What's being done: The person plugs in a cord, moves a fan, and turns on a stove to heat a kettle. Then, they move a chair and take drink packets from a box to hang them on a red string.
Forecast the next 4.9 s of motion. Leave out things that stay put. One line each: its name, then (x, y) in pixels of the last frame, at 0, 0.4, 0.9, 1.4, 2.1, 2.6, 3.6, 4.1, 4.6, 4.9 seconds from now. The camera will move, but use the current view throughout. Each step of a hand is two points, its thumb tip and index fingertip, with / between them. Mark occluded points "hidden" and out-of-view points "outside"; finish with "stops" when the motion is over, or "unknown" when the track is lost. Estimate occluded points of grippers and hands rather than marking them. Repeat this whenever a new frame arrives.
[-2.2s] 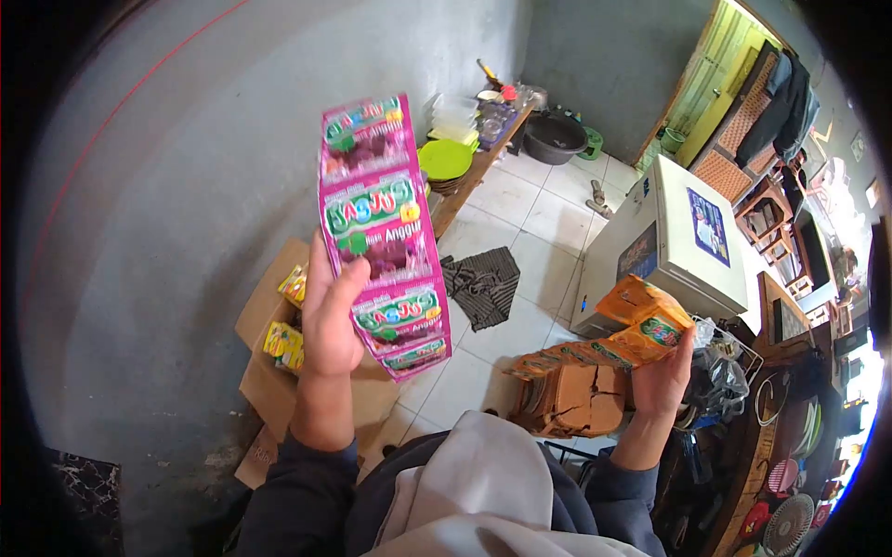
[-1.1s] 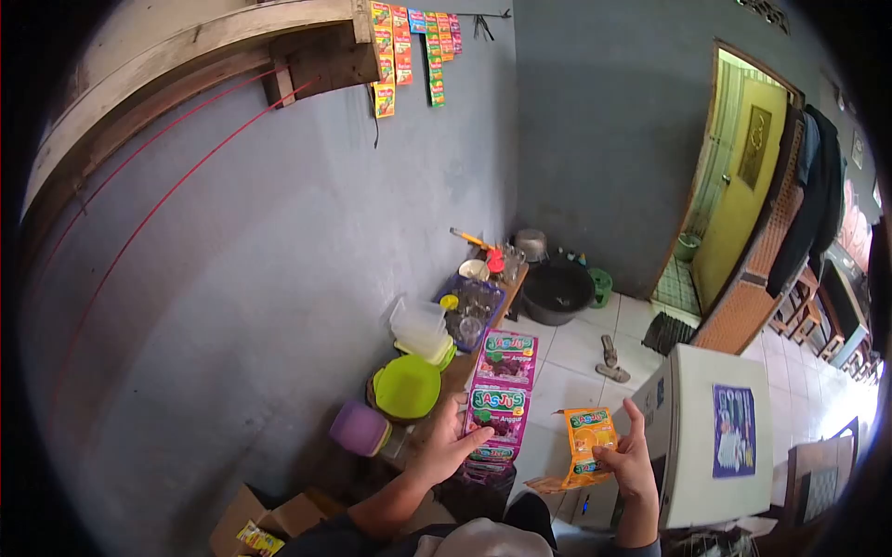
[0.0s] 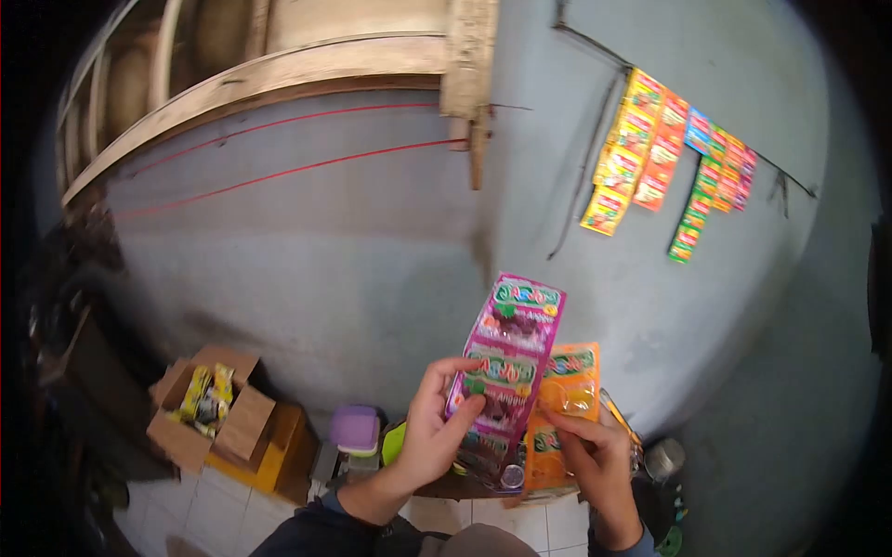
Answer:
purple grape Jasjus sachet strip: (505, 376) (377, 371) (252, 253) (177, 203) (230, 213) (242, 228) (233, 227) (233, 227) stops
orange Jasjus sachet strip: (563, 414) (382, 449) (255, 181) (228, 238) (246, 212) (270, 304) (291, 226) (315, 188) (313, 214) (311, 210)
left hand: (483, 399)/(479, 361) (353, 395)/(346, 355) (247, 300)/(268, 281) (209, 126)/(228, 121) (262, 141)/(273, 136) (259, 167)/(267, 161) (251, 176)/(257, 159) (249, 191)/(250, 165) (243, 199)/(258, 188) (240, 197)/(267, 188)
right hand: (565, 435)/(556, 414) (404, 340)/(393, 335) (305, 108)/(305, 119) (320, 93)/(320, 108) (322, 102)/(336, 92) (314, 270)/(334, 254) (349, 82)/(364, 63) (360, 96)/(377, 78) (371, 88)/(376, 64) (356, 105)/(374, 87)

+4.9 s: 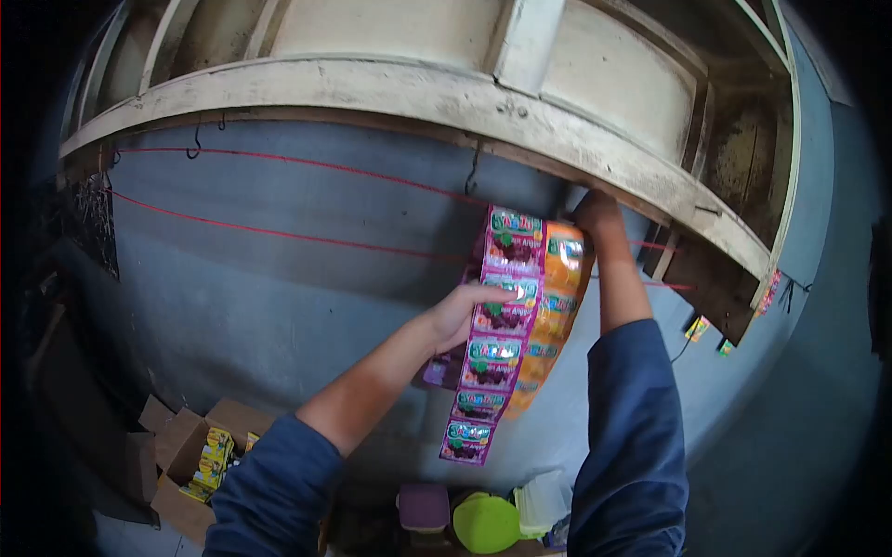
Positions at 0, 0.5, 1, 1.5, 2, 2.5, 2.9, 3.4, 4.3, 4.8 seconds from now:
purple grape Jasjus sachet strip: (496, 334) (503, 346) (516, 350) (525, 348) (525, 348) (525, 348) (489, 335) (521, 306) (526, 263) (505, 256)
orange Jasjus sachet strip: (553, 317) (543, 345) (598, 330) (648, 274) (616, 324) (592, 359) stops
left hand: (511, 294)/(533, 287) (517, 307)/(517, 289) (538, 295)/(521, 256) (599, 194)/(598, 192) (594, 211)/(591, 204) (499, 296)/(486, 264) (476, 279)/(452, 266) (522, 202)/(532, 211) (522, 143)/(531, 148) (531, 186)/(518, 164)
right hand: (570, 197)/(588, 185) (529, 386)/(540, 374) (617, 397)/(620, 388) (651, 269)/(650, 256) (602, 259)/(614, 244) (540, 324)/(563, 314) (451, 416)/(476, 390) (543, 396)/(544, 384) (550, 303)/(560, 267) (521, 273)/(538, 262)

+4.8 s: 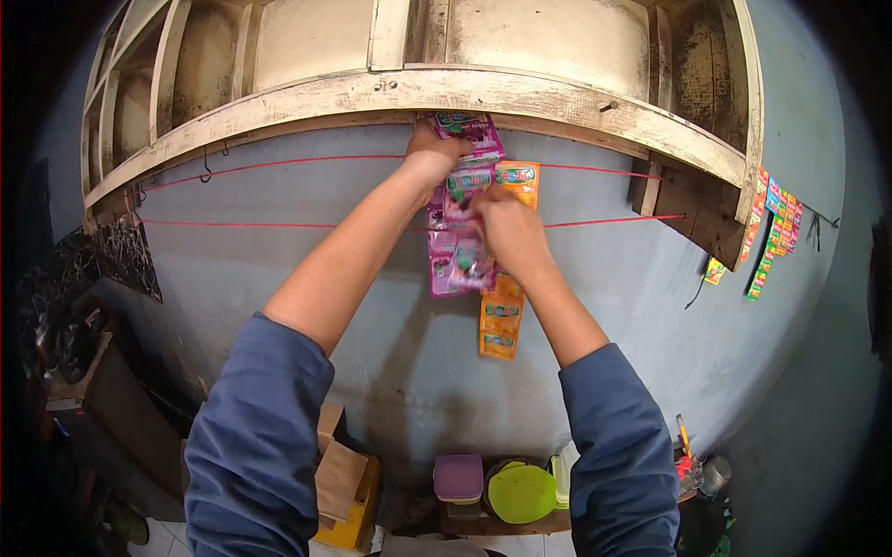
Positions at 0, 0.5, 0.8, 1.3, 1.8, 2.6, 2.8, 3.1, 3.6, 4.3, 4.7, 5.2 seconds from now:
purple grape Jasjus sachet strip: (463, 209) (446, 281) (445, 271) (437, 288) stops
orange Jasjus sachet strip: (505, 285) (507, 280) (499, 285) (501, 324) stops
black Jasjus sachet strip: hidden hidden hidden (277, 466) (277, 466) (276, 475) (273, 475) (265, 471) (252, 421) (394, 530) (473, 335) (526, 260)
short pink Jasjus sachet strip: hidden hidden hidden hidden (290, 470) (296, 477) (294, 480) (287, 477) (267, 455) (416, 532) (516, 301) (602, 175)
left hand: (468, 141)/(457, 126) (439, 189)/(428, 181) (435, 192)/(421, 184) (321, 483)/(302, 466) (249, 488)/(241, 477) (275, 473)/(272, 459) (270, 469)/(267, 462) (257, 455)/(258, 454) (244, 400)/(252, 401) (393, 498)/(403, 495) (443, 325)/(446, 303) (519, 123)/(522, 122)
right hand: (471, 219)/(487, 207) (521, 192)/(538, 183) (520, 194)/(531, 191) (478, 460)/(470, 437) (334, 494)/(334, 483) (292, 491)/(312, 478) (292, 495)/(315, 479) (283, 484)/(312, 478) (283, 470)/(294, 472) (415, 527)/(423, 525) (523, 317)/(527, 287) (604, 157)/(607, 141)

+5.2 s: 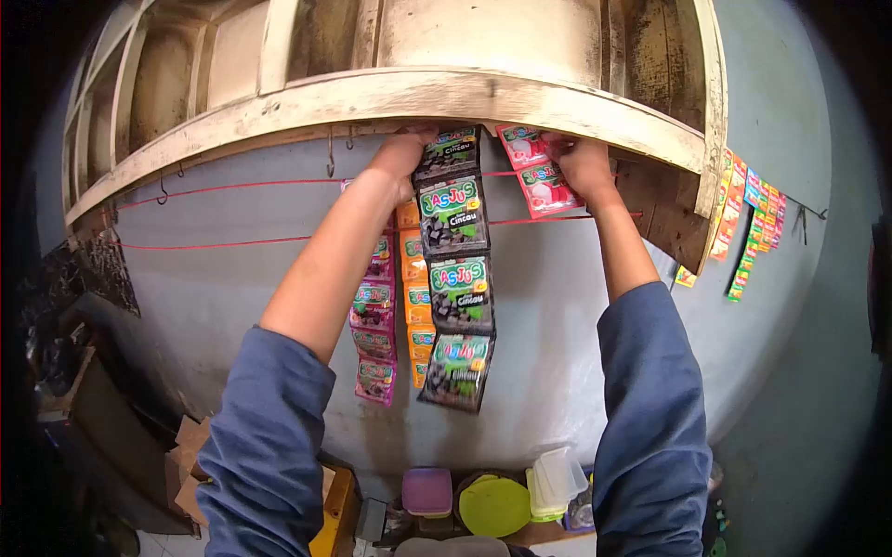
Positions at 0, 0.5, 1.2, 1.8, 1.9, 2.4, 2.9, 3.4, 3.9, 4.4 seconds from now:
black Jasjus sachet strip: (456, 272) (460, 227) (464, 182) (450, 233) (442, 238) (474, 243) (481, 253) (483, 286) stops
short pink Jasjus sachet strip: (541, 174) (526, 199) (531, 186) (531, 186) (511, 199) (528, 201) (534, 199) hidden hidden hidden
left hand: (437, 126)/(442, 125) (453, 113)/(455, 111) (418, 92)/(445, 103) (447, 138)/(449, 130) (464, 149)/(469, 137) (483, 185)/(468, 178) (472, 212)/(466, 187) (304, 556)/(294, 546) (196, 544)/(190, 535) (211, 481)/(209, 472)
right hand: (543, 155)/(547, 136) (532, 188)/(542, 173) (523, 232)/(523, 219) (511, 212)/(507, 193) (527, 190)/(523, 171) (538, 187)/(543, 178) (543, 227)/(546, 200) (387, 517)/(378, 500) (265, 534)/(257, 518) (267, 469)/(277, 461)

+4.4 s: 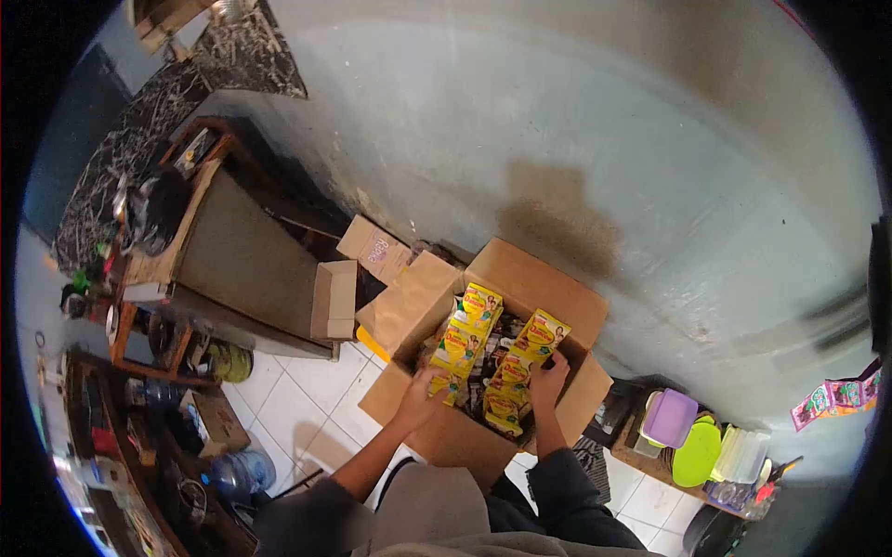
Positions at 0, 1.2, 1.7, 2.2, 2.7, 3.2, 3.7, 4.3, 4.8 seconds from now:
long yellow Dancow sachet strip: (461, 343) (457, 321) (376, 232) (333, 255) (302, 142) (304, 50) (309, 43) (357, 24) (374, 35)
yellow chocolate Dancow sachet strip: (520, 368) (511, 400) (368, 259) (200, 111) (172, 137) (257, 12) outside outside outside
left hand: (447, 391)/(443, 372) (436, 274)/(457, 290) (287, 148)/(323, 115) (186, 48)/(205, 11) (185, 27)/(209, 2) outside unknown
right hand: (535, 366)/(553, 355) (543, 382)/(542, 379) outside unknown

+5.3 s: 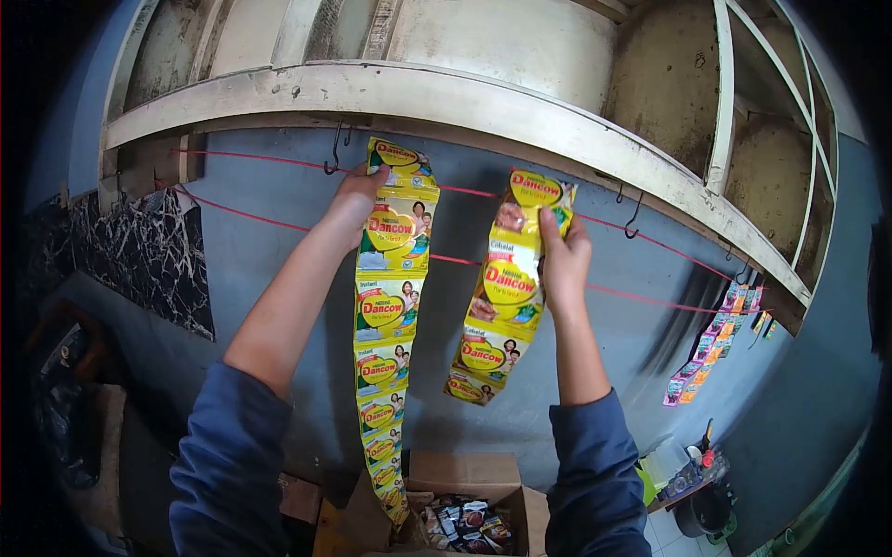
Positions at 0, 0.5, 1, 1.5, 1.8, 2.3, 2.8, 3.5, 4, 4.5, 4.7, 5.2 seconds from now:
long yellow Dancow sachet strip: (386, 320) (384, 316) (384, 322) (384, 325) (385, 324) (386, 321) (386, 321) (385, 323) (387, 324) (387, 336) (396, 340) (385, 342)
yellow chocolate Dancow sachet strip: (509, 285) (480, 283) (518, 288) (485, 313) (489, 307) (532, 256) (524, 256) (515, 269) (511, 301) (493, 297) (474, 310) (474, 310)
left hand: (388, 162)/(393, 167) (386, 167)/(391, 170) (387, 169)/(393, 172) (387, 174)/(394, 176) (388, 175)/(395, 177) (385, 175)/(392, 176) (386, 176)/(391, 177) (386, 175)/(391, 176) (388, 177)/(393, 177) (384, 183)/(393, 182) (390, 181)/(410, 183) (368, 314)/(378, 282)
right hand: (545, 210)/(544, 211) (536, 161)/(545, 147) (536, 195)/(556, 188) (509, 307)/(534, 286) (480, 388)/(479, 381) (621, 296)/(623, 297) (599, 261)/(597, 243) (560, 301)/(559, 293) (556, 241)/(547, 243) (521, 254)/(534, 237) (449, 228)/(431, 197) (484, 163)/(476, 153)

